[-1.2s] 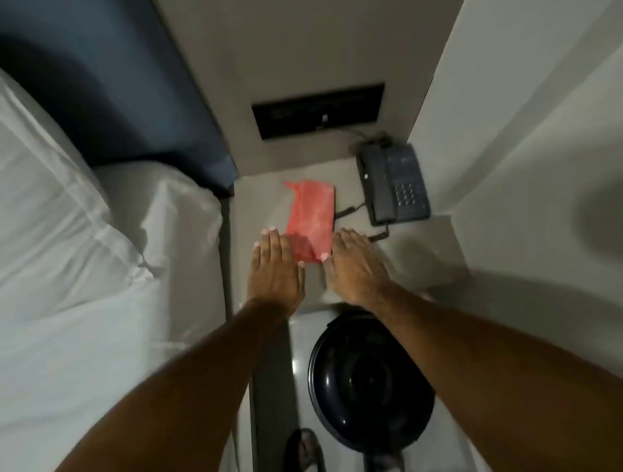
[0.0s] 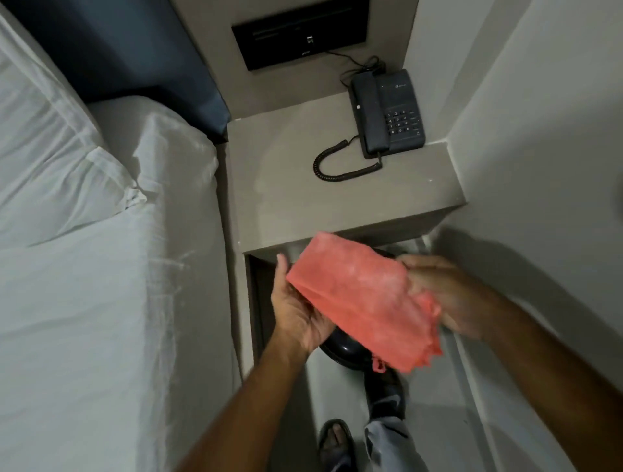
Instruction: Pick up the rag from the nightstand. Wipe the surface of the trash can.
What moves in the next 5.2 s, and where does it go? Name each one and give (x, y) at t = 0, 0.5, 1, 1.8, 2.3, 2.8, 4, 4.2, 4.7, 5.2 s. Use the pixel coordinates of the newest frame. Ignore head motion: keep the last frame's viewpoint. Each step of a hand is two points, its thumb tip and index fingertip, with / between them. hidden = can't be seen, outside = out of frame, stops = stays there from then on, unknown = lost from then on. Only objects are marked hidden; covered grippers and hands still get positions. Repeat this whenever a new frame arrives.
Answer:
red cloth rag: (368, 300) (424, 398) (435, 392) (413, 340) (370, 339) (406, 349) (421, 352) (427, 352) (442, 340) (414, 366)
black pedal trash can: (349, 348) (349, 348) (371, 345) (377, 362) (388, 346) (369, 347) (377, 358) (377, 351) (389, 354) (372, 345)
left hand: (292, 254)/(336, 257) (396, 405)/(397, 387) (400, 375)/(393, 322) (388, 354)/(387, 318) (411, 330)/(406, 292) (375, 335)/(373, 299) (345, 388)/(396, 336) (343, 387)/(379, 341) (368, 385)/(394, 353) (372, 338)/(368, 301)
right hand: (403, 288)/(389, 286) outside (423, 386)/(412, 386) (406, 338)/(408, 324) (344, 357)/(339, 341) (404, 353)/(410, 338) (415, 346)/(413, 334) (418, 347)/(419, 331) (431, 344)/(434, 328) (396, 371)/(395, 365)

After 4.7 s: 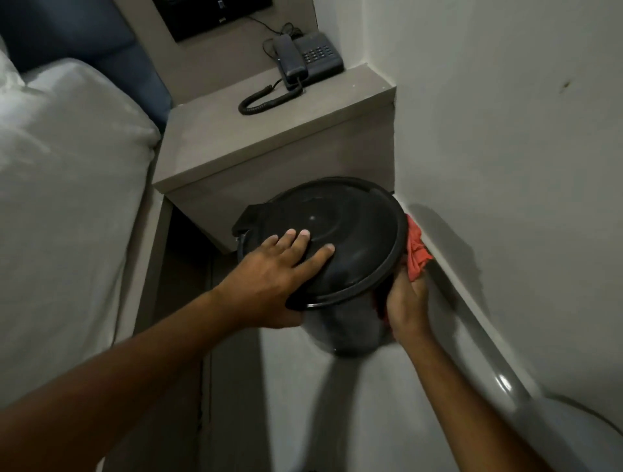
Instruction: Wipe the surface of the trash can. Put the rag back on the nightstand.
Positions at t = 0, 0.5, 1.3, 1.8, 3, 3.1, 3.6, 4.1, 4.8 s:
red cloth rag: (416, 253) (389, 307) (361, 317) (356, 273) (371, 295) (380, 308) (365, 127) outside (220, 113)
black pedal trash can: (331, 263) (315, 271) (335, 251) (338, 256) (302, 260) (308, 257) stops
left hand: (304, 313)/(328, 243) (287, 215)/(282, 179) (337, 186)/(313, 182) (340, 196)/(311, 197) (330, 242)/(309, 201) (330, 266)/(316, 222) (246, 153)/(273, 195) outside (198, 115)/(198, 126)
right hand: (398, 254)/(398, 235) (371, 334)/(353, 297) (336, 349)/(315, 326) (311, 293)/(318, 254) (357, 285)/(372, 269) (376, 290)/(383, 281) (372, 96)/(385, 89) outside (237, 117)/(242, 117)

